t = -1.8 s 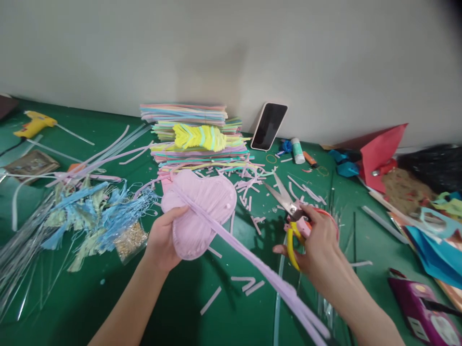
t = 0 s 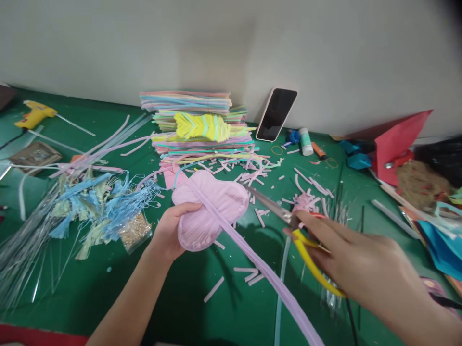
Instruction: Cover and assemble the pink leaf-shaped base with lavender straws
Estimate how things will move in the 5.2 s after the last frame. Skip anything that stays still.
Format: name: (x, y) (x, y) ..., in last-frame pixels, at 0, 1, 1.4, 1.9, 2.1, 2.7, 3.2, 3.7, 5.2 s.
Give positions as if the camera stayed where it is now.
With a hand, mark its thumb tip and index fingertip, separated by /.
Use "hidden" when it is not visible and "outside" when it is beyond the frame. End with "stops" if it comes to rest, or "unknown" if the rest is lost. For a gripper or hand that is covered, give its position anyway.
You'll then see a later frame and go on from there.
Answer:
lavender leaf-shaped craft with long stem: (210, 208) (212, 209) (212, 209) (211, 209) (211, 210) (239, 205) (247, 199) (240, 203) (218, 216)
scissors with red and yellow handles: (297, 229) (284, 249) stops
left hand: (202, 206)/(210, 201) (212, 211)/(215, 201) (215, 209)/(211, 192) (213, 209)/(209, 195) (215, 209)/(210, 194) (221, 208)/(224, 210) (225, 214)/(227, 216) (223, 210)/(223, 204) (220, 218)/(219, 200)
right hand: (306, 234)/(298, 216) (246, 227)/(244, 230) (241, 231)/(243, 229) (248, 223)/(248, 232) (243, 225)/(245, 232) (267, 220)/(263, 219) (286, 214)/(271, 214) (279, 213)/(268, 216) (257, 214)/(259, 207)

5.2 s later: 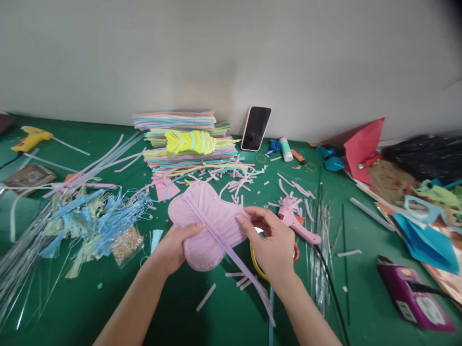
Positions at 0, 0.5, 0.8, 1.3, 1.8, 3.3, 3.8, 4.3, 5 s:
lavender leaf-shaped craft with long stem: (206, 223) (206, 223) (211, 216) (206, 217) (209, 217) (208, 218) (205, 255) (199, 263) (203, 258)
left hand: (207, 224)/(208, 208) (196, 217)/(207, 208) (167, 202)/(212, 201) (174, 200)/(209, 195) (183, 202)/(213, 196) (193, 209)/(201, 200) unknown
right hand: (240, 218)/(243, 212) (242, 217)/(238, 205) (243, 214)/(243, 207) (235, 215)/(236, 213) (238, 216)/(237, 212) (242, 217)/(245, 212) (237, 228)/(232, 223) (231, 232)/(227, 236) (233, 227)/(231, 226)

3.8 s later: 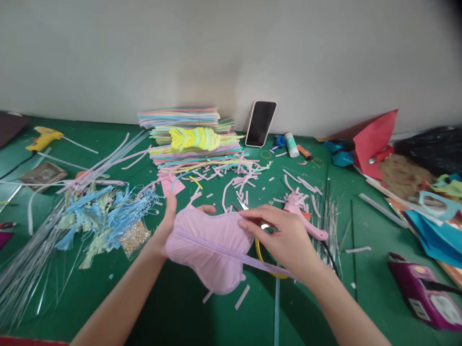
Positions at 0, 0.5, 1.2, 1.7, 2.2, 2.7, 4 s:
lavender leaf-shaped craft with long stem: (211, 248) (206, 256) (209, 251) stops
right hand: (242, 221)/(238, 217) (236, 226)/(233, 230) (238, 221)/(236, 220) (241, 216)/(238, 220) (238, 217)/(236, 217) stops

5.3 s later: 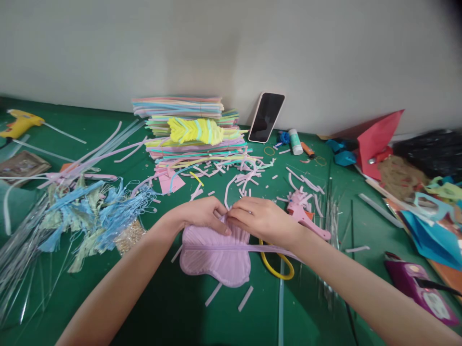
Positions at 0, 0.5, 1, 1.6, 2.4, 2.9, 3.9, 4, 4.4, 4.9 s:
left hand: (231, 236)/(224, 232) (231, 235)/(227, 231) (233, 236)/(227, 233) (236, 227)/(228, 229) (234, 228)/(230, 227) (234, 222)/(227, 226) (233, 225)/(232, 223) (233, 224)/(231, 223) (232, 223)/(230, 225) (236, 225)/(229, 223)

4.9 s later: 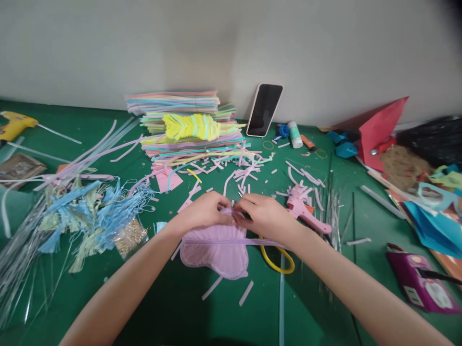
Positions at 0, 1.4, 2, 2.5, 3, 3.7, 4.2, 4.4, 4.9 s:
lavender leaf-shaped craft with long stem: (215, 245) (208, 243) (199, 245) (202, 252) (208, 250) (210, 251) (213, 246) (213, 249) (211, 253)
scissors with red and yellow handles: (268, 236) (268, 236) (269, 230) (273, 241) (268, 230) (270, 222) (268, 210) (267, 211) (273, 224)
left hand: (234, 222)/(228, 219) (231, 217)/(229, 219) (226, 225)/(228, 223) (212, 233)/(227, 222) (214, 231)/(233, 216) (214, 229)/(232, 215) (214, 220)/(230, 206) (214, 220)/(231, 207) (214, 225)/(234, 213)
right hand: (237, 213)/(239, 213) (282, 222)/(281, 218) (284, 247)/(274, 220) (275, 238)/(272, 225) (272, 229)/(263, 214) (275, 219)/(266, 208) (268, 203)/(272, 198) (272, 201)/(275, 201) (276, 216)/(280, 218)

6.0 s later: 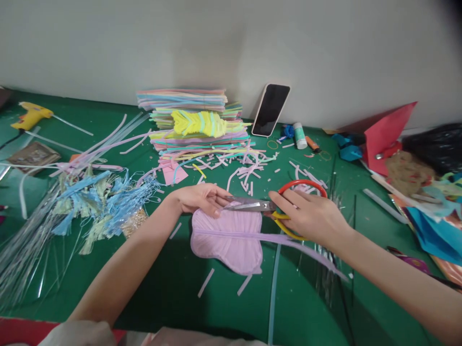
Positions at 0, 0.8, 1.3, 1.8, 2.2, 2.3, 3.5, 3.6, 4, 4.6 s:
lavender leaf-shaped craft with long stem: (229, 236) (221, 248) (222, 243) (230, 242) (234, 253) (235, 254) (232, 256) (231, 255) (218, 247) (217, 253)
scissors with red and yellow handles: (273, 207) (270, 211) (285, 198) (275, 211) (272, 211) (271, 211) (269, 214) (268, 213) (287, 201) (282, 208)
left hand: (219, 220)/(241, 204) (223, 222)/(238, 215) (222, 223)/(235, 214) (239, 215)/(235, 217) (241, 227)/(235, 225) (242, 228)/(236, 226) (245, 229)/(239, 229) (249, 224)/(240, 227) (237, 220)/(235, 218) (234, 220)/(236, 225)
right hand: (272, 208)/(273, 195) (270, 209)/(273, 202) (269, 204)/(283, 201) (254, 226)/(259, 218) (254, 229)/(258, 219) (254, 229)/(258, 219) (252, 232)/(255, 222) (251, 228)/(255, 221) (272, 227)/(278, 192) (271, 221)/(277, 198)

